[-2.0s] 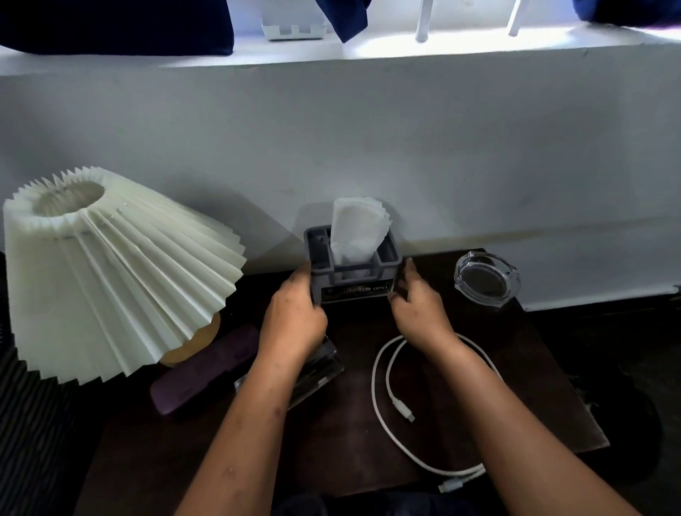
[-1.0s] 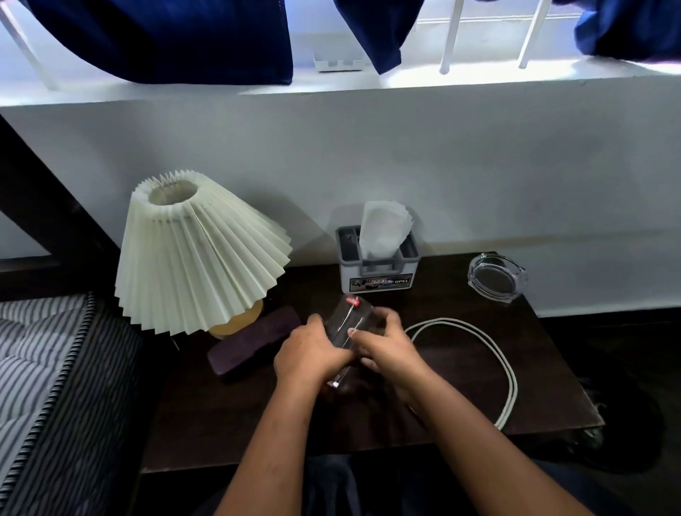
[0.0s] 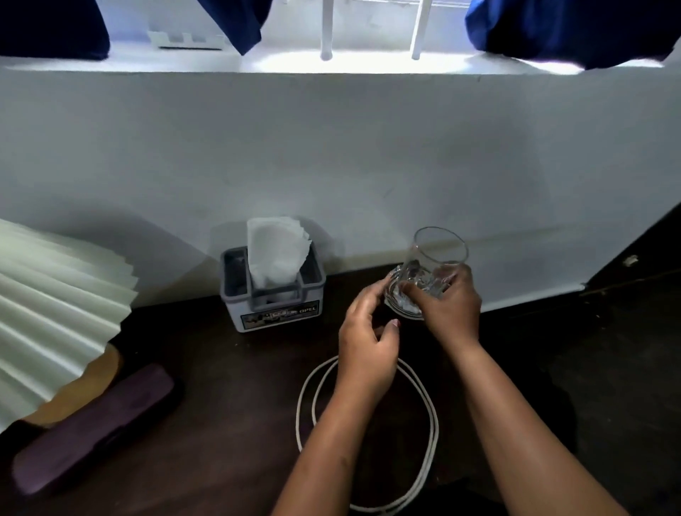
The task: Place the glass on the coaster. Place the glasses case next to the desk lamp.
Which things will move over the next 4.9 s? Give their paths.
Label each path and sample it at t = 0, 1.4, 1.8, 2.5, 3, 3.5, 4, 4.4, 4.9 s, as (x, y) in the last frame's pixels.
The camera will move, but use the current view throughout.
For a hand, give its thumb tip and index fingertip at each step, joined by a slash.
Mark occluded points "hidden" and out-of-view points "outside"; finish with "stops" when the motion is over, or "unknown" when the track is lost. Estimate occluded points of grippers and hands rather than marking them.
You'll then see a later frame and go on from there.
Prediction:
clear drinking glass: (433, 266) (412, 259) (407, 254) stops
clear glass coaster: (412, 291) (403, 285) (399, 280) stops
purple glasses case: (94, 428) (94, 428) (94, 428) (94, 428) (94, 428) (94, 428) (108, 419) (143, 383) (176, 355)
left hand: (394, 322)/(395, 273) (399, 331)/(394, 304) (395, 330)/(391, 303) (400, 336)/(395, 309) (393, 338)/(387, 311) (264, 375)/(254, 347) (105, 472)/(65, 405) (125, 402)/(152, 403) (181, 386)/(168, 364)
right hand: (401, 282)/(435, 272) (424, 293)/(426, 280) (417, 283)/(422, 270) (379, 291)/(426, 271) (377, 292)/(433, 267) (364, 306)/(414, 284) (165, 427)/(183, 387) (125, 408)/(145, 371) (187, 404)/(178, 354)

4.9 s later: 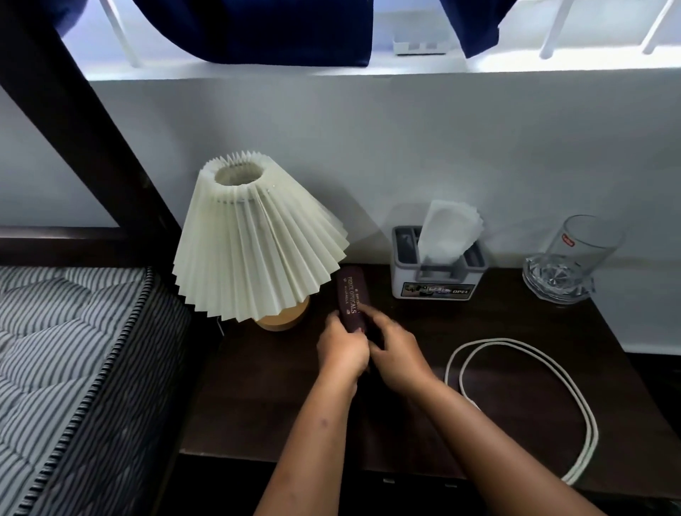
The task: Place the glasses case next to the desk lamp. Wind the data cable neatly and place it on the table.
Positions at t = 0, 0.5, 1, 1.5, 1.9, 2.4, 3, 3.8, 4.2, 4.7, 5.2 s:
purple glasses case: (353, 301) (356, 290) (355, 287) (357, 285) (356, 285) (355, 283) (355, 281) (387, 303) stops
gray tissue holder with tissues: (438, 261) (438, 261) (438, 261) (440, 262) (419, 265) stops
white data cable: (521, 404) (521, 404) (521, 404) (521, 404) (521, 404) (521, 404) (521, 404) (511, 421) (528, 433) (522, 431) (471, 401)
left hand: (357, 324)/(344, 307) (361, 325)/(342, 290) (378, 309)/(374, 293) (386, 329)/(374, 300) (382, 328)/(372, 297) (376, 328)/(368, 296) (374, 327)/(363, 295) (415, 336)/(402, 317) (471, 373)/(457, 370) (390, 315)/(426, 325) (368, 290)/(349, 254)
right hand: (362, 339)/(357, 300) (353, 338)/(357, 293) (413, 291)/(414, 257) (428, 313)/(431, 268) (414, 315)/(407, 270) (406, 318)/(401, 269) (406, 320)/(401, 267) (487, 386)/(466, 368) (460, 369)/(452, 356) (463, 349)/(460, 354) (405, 356)/(391, 353)

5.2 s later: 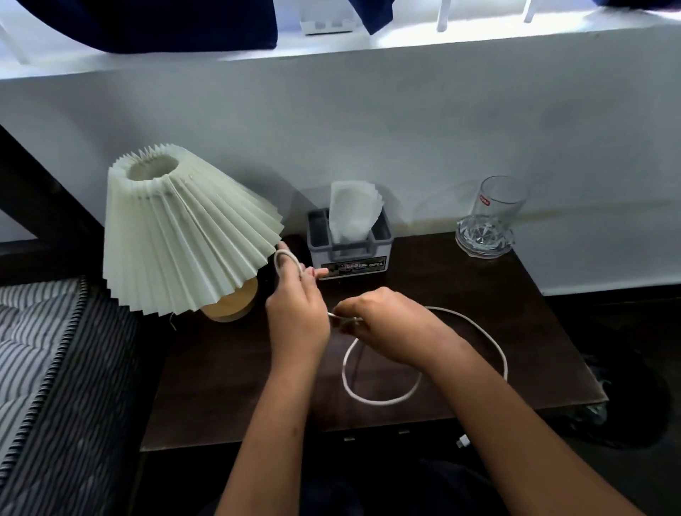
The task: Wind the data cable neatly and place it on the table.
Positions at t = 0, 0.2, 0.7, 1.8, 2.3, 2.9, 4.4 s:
white data cable: (399, 351) (392, 346) (413, 335) (333, 324) (339, 317) (403, 321) (337, 303)
left hand: (302, 266)/(281, 236) (339, 301)/(339, 304) (387, 293)/(410, 327) (275, 245)/(294, 224) (339, 264)/(324, 212) (393, 295)/(437, 304) (348, 296)/(350, 303)
right hand: (344, 323)/(333, 322) (361, 305)/(350, 304) (387, 270)/(405, 265) (343, 320)/(328, 319) (345, 303)/(339, 310) (404, 262)/(408, 261) (362, 308)/(374, 302)

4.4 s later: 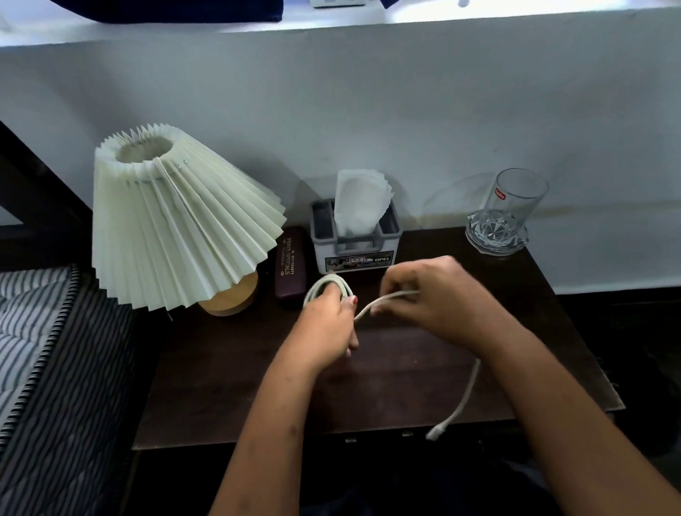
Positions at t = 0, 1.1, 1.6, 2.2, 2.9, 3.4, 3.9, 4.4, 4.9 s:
white data cable: (343, 300) (318, 273) (372, 324) (355, 311) (357, 296) (363, 290) (370, 303) (359, 294) (368, 286)
left hand: (354, 292)/(356, 300) (321, 258)/(340, 257) (365, 276)/(371, 314) (336, 255)/(341, 300) (318, 250)/(346, 275) (349, 253)/(363, 267) (358, 262)/(373, 282) (336, 261)/(351, 276) (342, 271)/(358, 274)
right hand: (369, 306)/(382, 300) (327, 328)/(329, 326) (372, 271)/(367, 273) (360, 302)/(344, 294) (361, 270)/(356, 260) (385, 245)/(362, 248) (376, 250)/(374, 260) (383, 248)/(376, 246) (377, 294)/(378, 280)

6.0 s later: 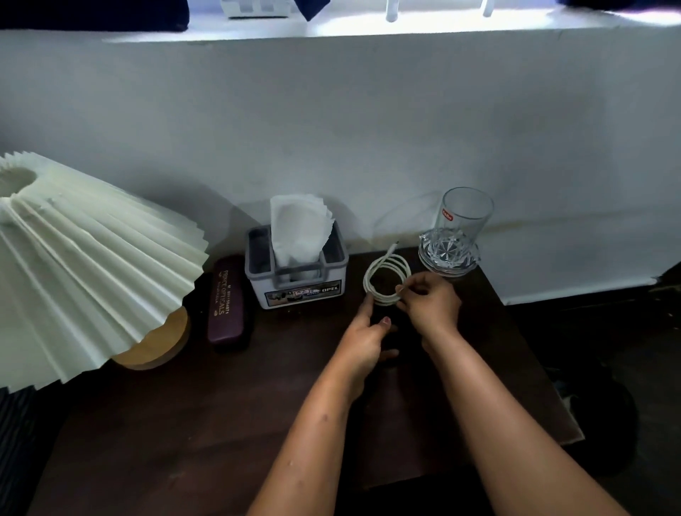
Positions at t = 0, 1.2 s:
white data cable: (387, 279) (384, 265)
right hand: (398, 288)/(402, 284) (388, 307)/(378, 283)

